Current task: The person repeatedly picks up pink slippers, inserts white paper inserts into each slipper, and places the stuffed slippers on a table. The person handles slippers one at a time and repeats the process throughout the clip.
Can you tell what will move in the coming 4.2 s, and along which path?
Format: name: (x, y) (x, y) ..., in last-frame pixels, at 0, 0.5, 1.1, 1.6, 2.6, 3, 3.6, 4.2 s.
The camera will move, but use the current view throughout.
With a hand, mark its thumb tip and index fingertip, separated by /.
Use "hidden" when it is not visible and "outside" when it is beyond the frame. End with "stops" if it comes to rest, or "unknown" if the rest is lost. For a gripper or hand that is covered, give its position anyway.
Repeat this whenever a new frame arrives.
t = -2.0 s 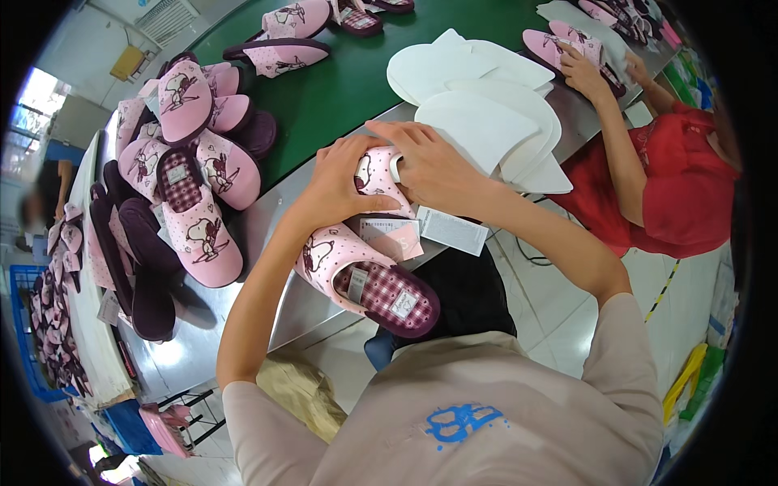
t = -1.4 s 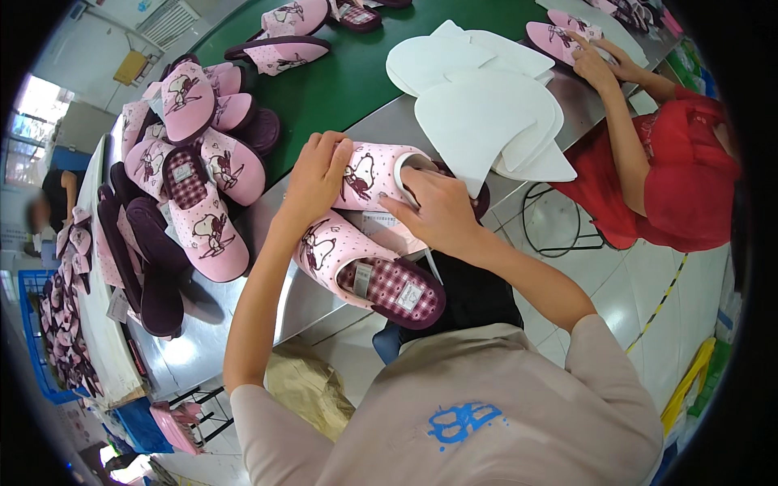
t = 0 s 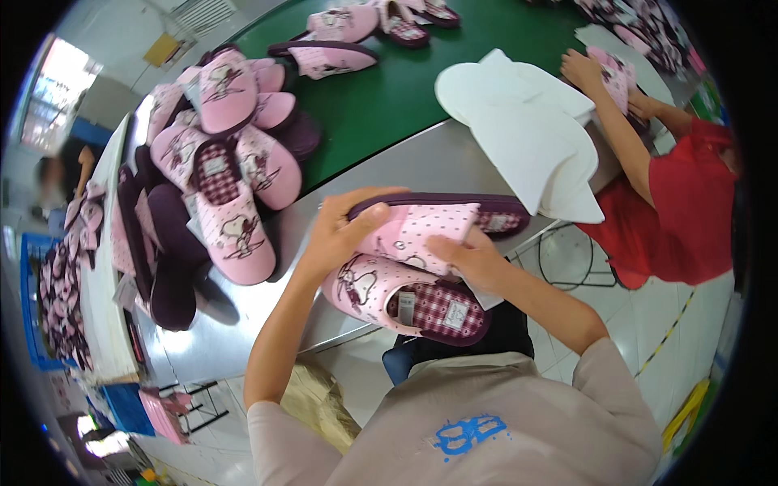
pink cartoon slipper: (432, 227) (456, 213) (449, 203) (424, 208) (397, 211) (399, 199) stops
pink cartoon slipper: (401, 300) (401, 300) (401, 300) (401, 300) (401, 300) (369, 288) (365, 275) (363, 270)
left hand: (389, 210)/(401, 196) (399, 204)/(413, 198) (392, 198)/(395, 194) (374, 190)/(388, 191) (391, 331)/(362, 286) (356, 267)/(321, 239) (348, 259)/(333, 239) (345, 266)/(336, 238)
right hand: (424, 244)/(410, 228) (431, 254)/(414, 231) (417, 258)/(408, 224) (388, 261)/(382, 219) (428, 262)/(436, 254) (430, 249)/(435, 246) (418, 247)/(424, 243) (422, 256)/(422, 247)

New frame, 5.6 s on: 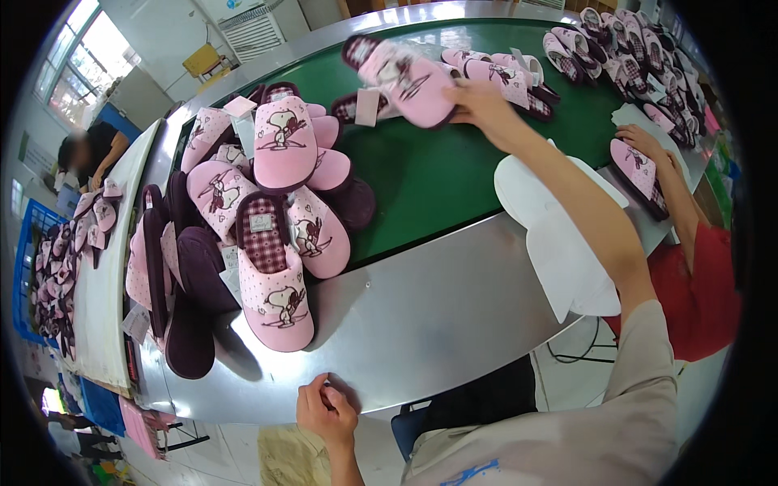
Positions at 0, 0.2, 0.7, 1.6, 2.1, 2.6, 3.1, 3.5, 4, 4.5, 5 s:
pink cartoon slipper: (371, 107) (415, 143) (432, 203) (454, 304) (464, 317) (454, 315) (439, 330) (436, 332) (444, 329) (437, 343) (455, 348)
pink cartoon slipper: (401, 79) (481, 88) (483, 319) (553, 299) (530, 288) (545, 288) (501, 291) stops
white paper insert: hidden hidden hidden hidden hidden (589, 260) (589, 260) (566, 263) (575, 261) (587, 267) (585, 250)
left hand: (328, 386)/(324, 375) (351, 384)/(306, 360) (439, 339)/(382, 298) (456, 325)/(474, 316) (456, 362)/(478, 354) (473, 382)/(477, 371) (463, 390)/(466, 388) (472, 389)/(475, 384) (493, 376)/(494, 374) (496, 388)/(499, 369) (488, 377)/(489, 348)
right hand: (444, 92)/(435, 96) (578, 118)/(543, 115) (582, 291)/(554, 275) (555, 359)/(545, 353) (543, 345)/(571, 300) (550, 342)/(578, 305) (541, 306)/(564, 270) (523, 291)/(558, 233) (552, 291)/(569, 235) (577, 277)/(595, 232) (564, 255)/(582, 214)

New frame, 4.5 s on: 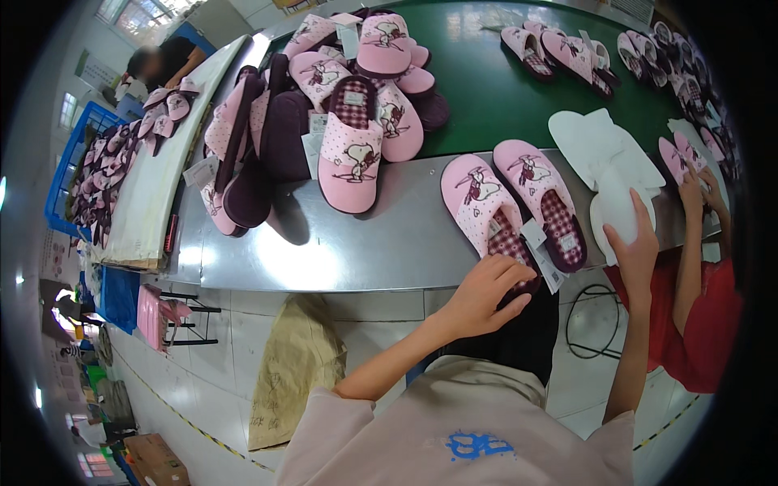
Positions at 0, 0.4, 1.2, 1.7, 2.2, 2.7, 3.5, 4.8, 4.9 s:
pink cartoon slipper: (486, 216) (503, 208) (503, 208) (503, 208) (503, 208) (503, 208) (479, 229) stops
white paper insert: (620, 216) (620, 198) (541, 278) (503, 273) (532, 270) (504, 307) (516, 248) (500, 224) (505, 229)
left hand: (525, 299)/(532, 276) (523, 275)/(529, 242) (526, 283)/(494, 194) (467, 270)/(430, 191) (460, 298)/(478, 253) (478, 290)/(458, 227) (468, 190)/(475, 189) (459, 173)/(465, 172) (445, 168)/(450, 166)
right hand: (611, 228)/(631, 189) (601, 205)/(621, 168) (519, 309)/(526, 245) (533, 319)/(537, 296) (529, 315)/(551, 272) (508, 337)/(520, 314) (497, 268)/(513, 262) (453, 260)/(470, 237) (461, 245)/(478, 240)

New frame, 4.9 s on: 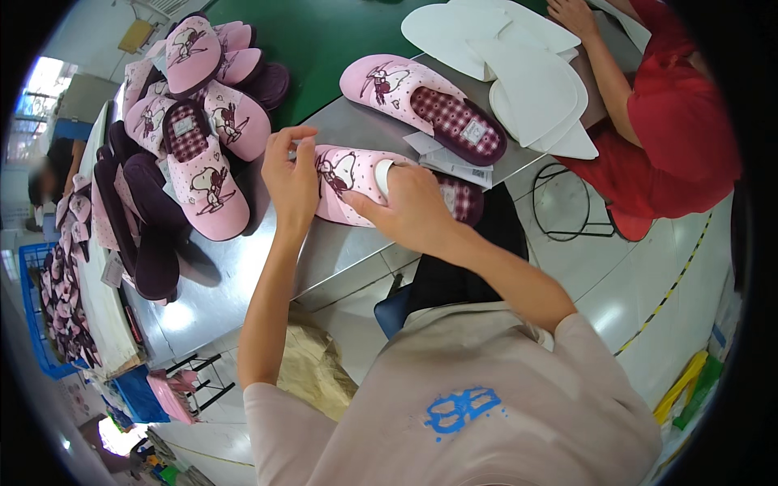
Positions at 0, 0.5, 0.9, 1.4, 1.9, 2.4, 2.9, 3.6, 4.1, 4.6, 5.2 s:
pink cartoon slipper: (371, 186) (408, 196) (411, 212) (390, 190) (406, 213) (409, 232) (399, 237) (404, 215) (386, 228) (391, 226) (392, 219)
white paper insert: (384, 177) (455, 197) (458, 229) (418, 195) (445, 206) hidden hidden hidden hidden hidden hidden
left hand: (302, 139)/(309, 133) (324, 202)/(362, 186) (356, 259)/(379, 197) (318, 229)/(326, 188) (351, 247)/(355, 193) (361, 250)/(375, 203) (347, 247)/(364, 205) (322, 192)/(339, 194) (370, 208)/(373, 185) (378, 219)/(379, 192) (387, 211)/(391, 180)
right hand: (353, 212)/(373, 195) (422, 277)/(398, 227) (404, 288)/(381, 265) (408, 250)/(413, 238) (430, 242)/(412, 235) (393, 272)/(365, 247) (384, 277)/(354, 258) (409, 283)/(399, 260) (433, 232)/(425, 222) (478, 68)/(487, 42) (521, 38)/(524, 20)

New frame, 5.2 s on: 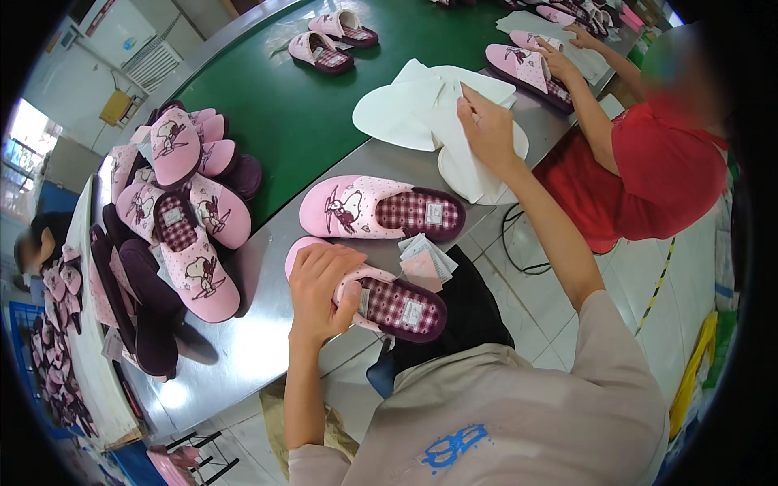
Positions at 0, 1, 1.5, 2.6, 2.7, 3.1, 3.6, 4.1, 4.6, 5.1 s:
pink cartoon slipper: (365, 294) (364, 294) (364, 294) (364, 294) (364, 294) (364, 294) (364, 294) (364, 294) (364, 294) (348, 286)
pink cartoon slipper: (381, 209) (381, 209) (381, 209) (368, 207) (368, 208) (366, 207) (366, 205) (377, 208) (377, 214) (355, 219)
white paper insert: (468, 134) (429, 302) (407, 320) (400, 202) (392, 200) (379, 195) hidden hidden hidden hidden
left hand: (360, 288)/(359, 261) (425, 409)/(334, 249) (400, 348)/(281, 261) (369, 241)/(361, 177) (371, 239)/(361, 177) (376, 235)/(362, 177) (350, 190)/(351, 174) (347, 184)/(352, 175) (339, 193)/(345, 182) (252, 271)/(224, 244)
right hand: (458, 103)/(458, 85) (483, 240)/(458, 255) (510, 293)/(463, 299) (407, 221)/(408, 194) (393, 222)/(397, 202) (384, 210)/(389, 202) (384, 213)/(384, 201) (371, 236)/(379, 224) (361, 242)/(363, 218) (377, 259)/(371, 239)

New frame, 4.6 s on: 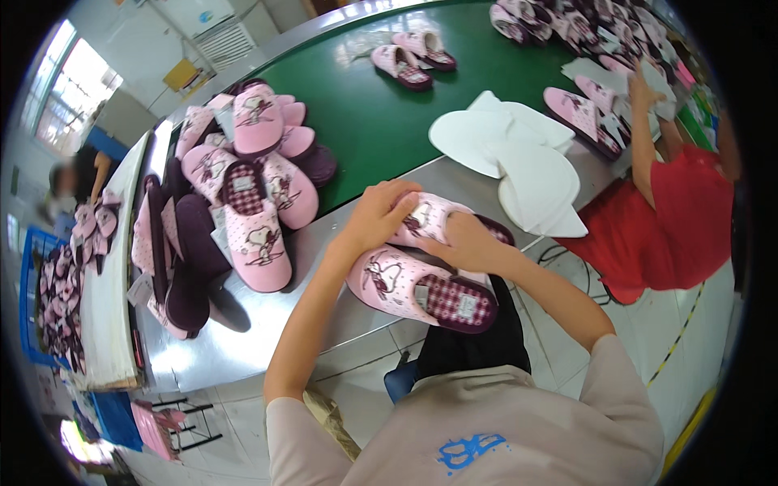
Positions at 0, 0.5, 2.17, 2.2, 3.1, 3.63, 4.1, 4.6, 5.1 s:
pink cartoon slipper: (417, 289) (403, 282) hidden hidden hidden hidden hidden hidden hidden
pink cartoon slipper: (440, 224) (418, 224) hidden hidden hidden hidden hidden hidden hidden
pink cartoon slipper: (254, 227) (254, 227) (422, 177) (420, 177) (427, 184) stops
pink cartoon slipper: (288, 190) (288, 190) (391, 264) (388, 270) (399, 276) (412, 263) (412, 263) (412, 263) (397, 263)
white paper insert: (535, 180) (535, 180) (535, 180) (535, 180) (522, 183) (466, 265) (461, 346) (458, 319) (457, 277)
left hand: (410, 197)/(416, 190) (317, 249)/(297, 218) (403, 181)/(444, 151) (417, 176)/(453, 153) (381, 271)/(396, 255) (427, 299)/(381, 215) (420, 348)/(369, 267) (409, 342)/(357, 276) (390, 290)/(379, 227)
right hand: (421, 246)/(424, 226) (432, 264)/(430, 245) (433, 257)/(426, 249) (439, 250)/(429, 254) (519, 161)/(523, 159) (524, 246)/(519, 234) (498, 333)/(491, 323) (485, 338)/(483, 308) (480, 288)/(489, 271)

